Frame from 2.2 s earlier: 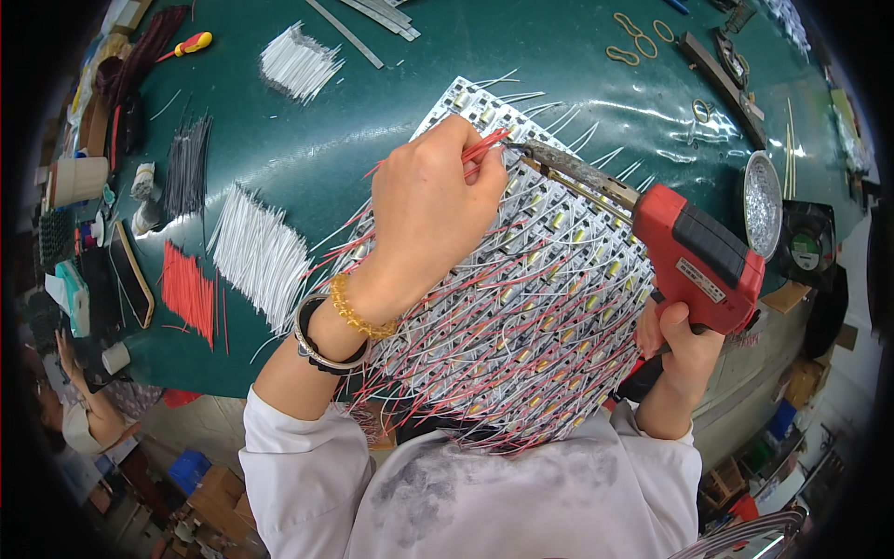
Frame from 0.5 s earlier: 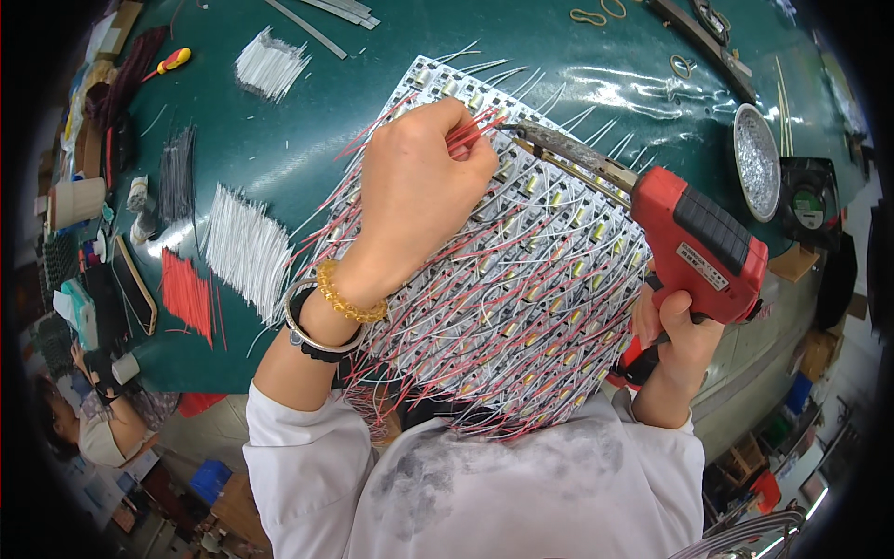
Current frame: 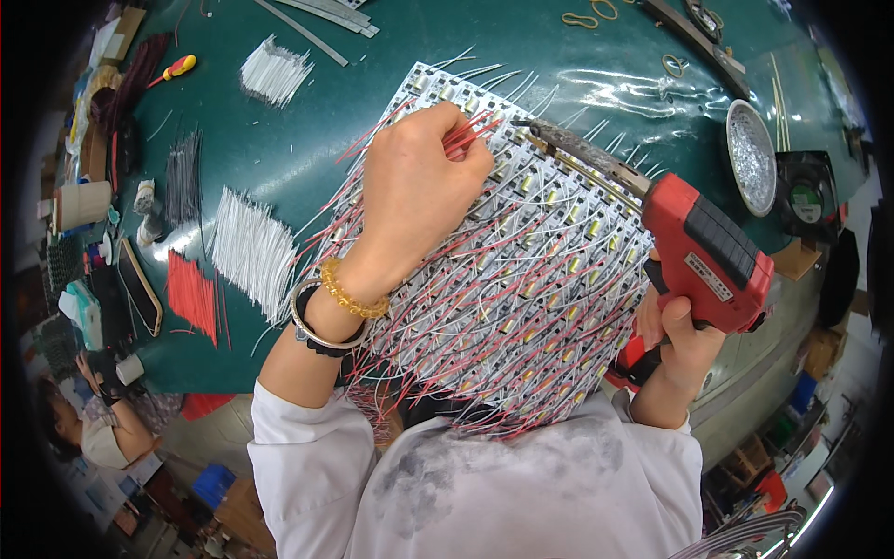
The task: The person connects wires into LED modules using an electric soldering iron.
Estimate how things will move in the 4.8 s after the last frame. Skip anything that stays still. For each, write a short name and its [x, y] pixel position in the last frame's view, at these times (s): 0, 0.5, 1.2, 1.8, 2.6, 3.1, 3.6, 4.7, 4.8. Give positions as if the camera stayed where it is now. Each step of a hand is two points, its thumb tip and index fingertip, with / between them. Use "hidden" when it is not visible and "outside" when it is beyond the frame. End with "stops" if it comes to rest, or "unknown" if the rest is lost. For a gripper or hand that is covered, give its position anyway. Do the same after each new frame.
red soldering gun: [687, 235] [710, 264] [686, 257] [696, 269] [689, 281] [703, 295] [723, 313] [691, 295] [691, 295]
small bunch of red wires: [467, 133] [471, 106] [488, 151] [492, 149] [510, 164] [516, 163] [516, 136] [539, 182] [538, 182]
left hand: [476, 144]/[458, 149] [461, 114]/[445, 127] [502, 155]/[482, 167] [504, 155]/[483, 164] [524, 166]/[506, 166] [524, 167]/[510, 169] [522, 150]/[504, 157] [541, 182]/[530, 179] [541, 182]/[529, 179]
right hand: [665, 296]/[664, 249] [702, 327]/[681, 262] [683, 322]/[667, 269] [665, 333]/[673, 279] [669, 347]/[666, 290] [680, 355]/[679, 291] [706, 365]/[692, 300] [659, 357]/[671, 309] [661, 357]/[673, 308]

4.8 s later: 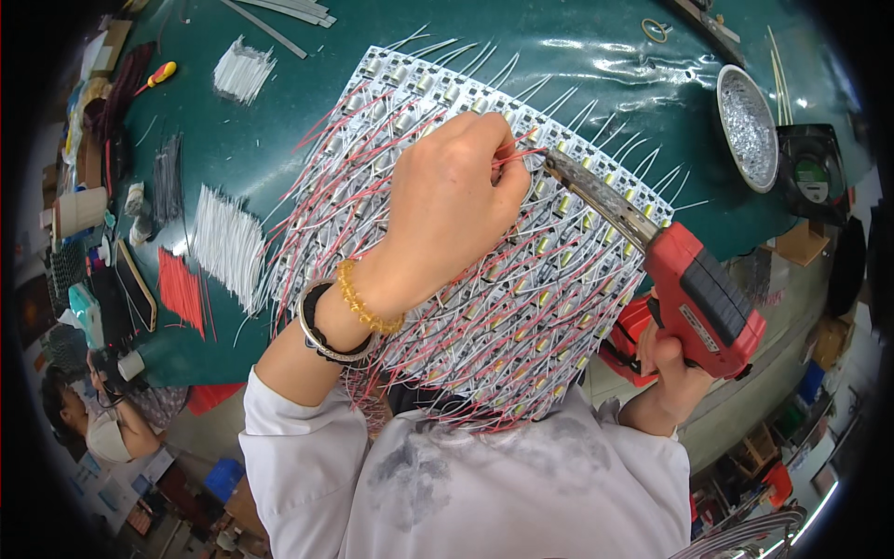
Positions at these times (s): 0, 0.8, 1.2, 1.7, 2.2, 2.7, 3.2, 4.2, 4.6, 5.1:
red soldering gun: [686, 282] [732, 315] [711, 299] [718, 305] [710, 303] [724, 317] [731, 315] [712, 330] [732, 333] [758, 287]
small bunch of red wires: [508, 158] [559, 131] [532, 178] [539, 177] [534, 176] [536, 175] hidden hidden hidden hidden
left hand: [513, 158]/[499, 156] [548, 145]/[537, 138] [548, 172]/[528, 180] [550, 173]/[531, 179] [549, 173]/[530, 180] [551, 174]/[530, 182] [495, 125]/[490, 125] [571, 192]/[562, 205] [569, 190]/[554, 199] [208, 216]/[205, 216]
right hand: [649, 352]/[667, 297] [707, 377]/[697, 302] [701, 366]/[690, 299] [675, 370]/[690, 310] [675, 372]/[691, 310] [687, 373]/[700, 309] [719, 381]/[700, 309] [681, 390]/[686, 331] [699, 394]/[701, 326] [736, 321]/[735, 276]

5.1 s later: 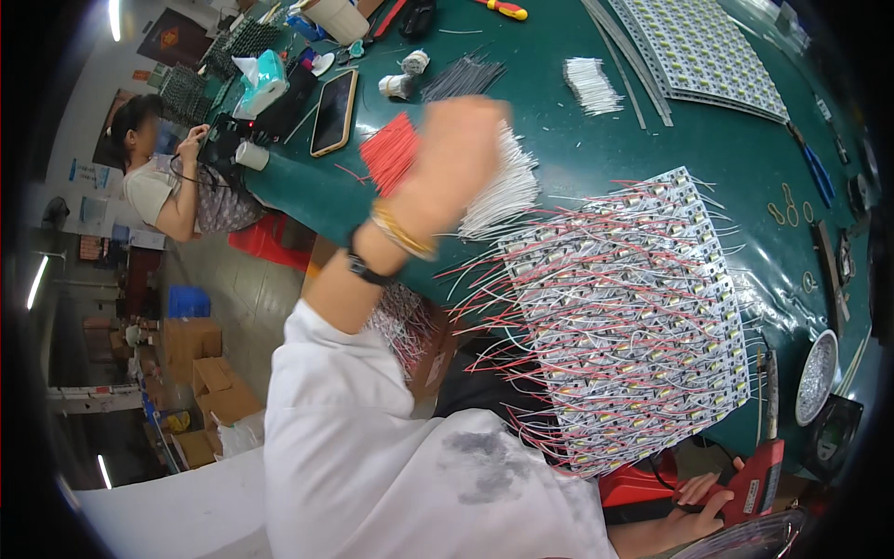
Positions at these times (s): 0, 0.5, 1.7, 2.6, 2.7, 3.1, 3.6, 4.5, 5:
red soldering gun: [757, 478] [753, 480] [727, 511] [721, 493] [721, 486] [725, 490] [720, 488] [723, 515] [705, 516]
small bunch of red wires: hidden [397, 137] [719, 348] [717, 348] [720, 348] [719, 349] [709, 346] [720, 362] [720, 366]
left hand: [497, 144]/[495, 142] [398, 138]/[388, 140] [715, 353]/[706, 348] [708, 351]/[703, 349] [714, 354]/[703, 351] [713, 353]/[704, 349] [711, 349]/[702, 346] [715, 365]/[708, 361] [712, 368]/[706, 366]
right hand: [732, 491]/[746, 466] [727, 490]/[743, 462] [697, 539]/[713, 498] [687, 529]/[697, 493] [686, 514]/[695, 483] [682, 514]/[699, 481] [678, 513]/[699, 483] [689, 551]/[709, 505] [667, 543]/[696, 513]

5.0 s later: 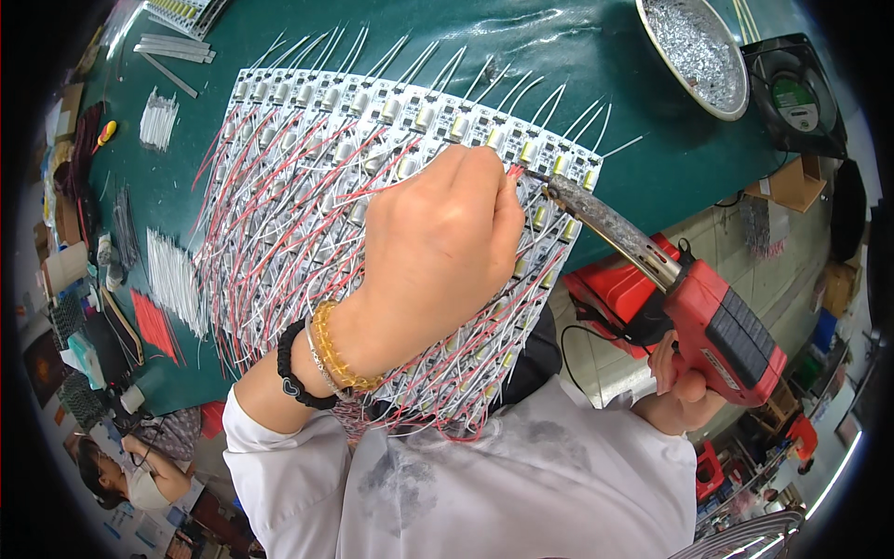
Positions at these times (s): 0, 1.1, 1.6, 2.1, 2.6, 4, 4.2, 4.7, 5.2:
red soldering gun: [710, 316] [746, 337] [725, 326] [719, 325] [724, 327] [704, 354] [725, 358] [735, 334] [659, 337]
small bunch of red wires: [511, 175] [545, 185] [528, 197] [539, 189] [541, 191] [571, 203] [569, 202] [245, 271] [147, 305]
left hand: [503, 187]/[487, 198] [515, 183]/[490, 199] [537, 197]/[513, 203] [534, 198]/[514, 207] [533, 200]/[519, 211] [560, 210]/[547, 220] [561, 208]/[548, 218] [505, 229]/[480, 233] [146, 297]/[147, 300]
right hand: [680, 391]/[698, 313] [712, 413]/[706, 317] [706, 409]/[703, 319] [714, 404]/[710, 320] [712, 409]/[711, 326] [670, 414]/[676, 344] [692, 418]/[685, 335] [707, 391]/[684, 300] [600, 330]/[631, 288]

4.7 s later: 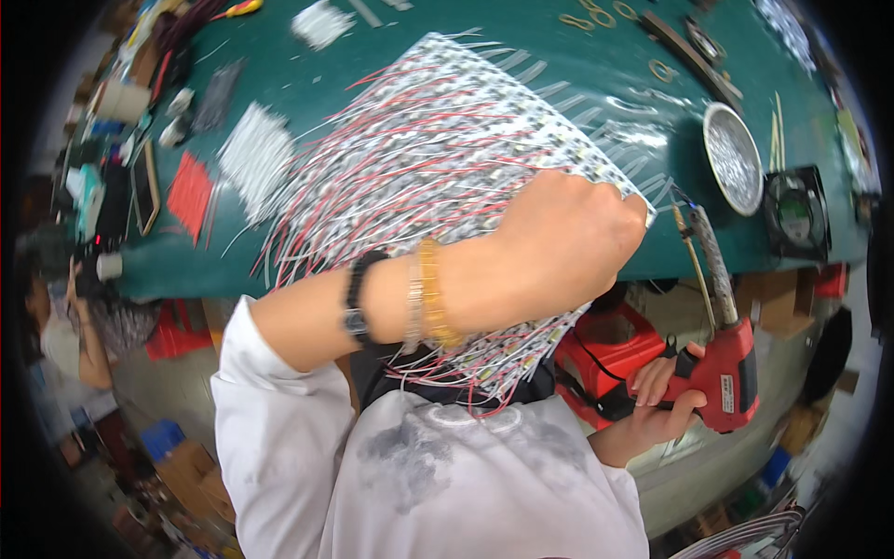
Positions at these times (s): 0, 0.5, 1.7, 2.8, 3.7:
red soldering gun: [728, 366] [664, 370] [690, 348] [681, 354] [691, 341]
white LED module panel with wires: [461, 210] [461, 210] [461, 210] [480, 211] [280, 334]
small bunch of red wires: [358, 176] [202, 167] hidden hidden hidden
left hand: [606, 227]/[590, 222] [208, 159]/[204, 164] [295, 176]/[298, 164] [372, 230]/[371, 185] [280, 389]/[275, 383]
right hand: [702, 408]/[692, 339] [619, 354]/[652, 326] [629, 337]/[670, 316] [628, 327]/[665, 316] [642, 313]/[681, 292]

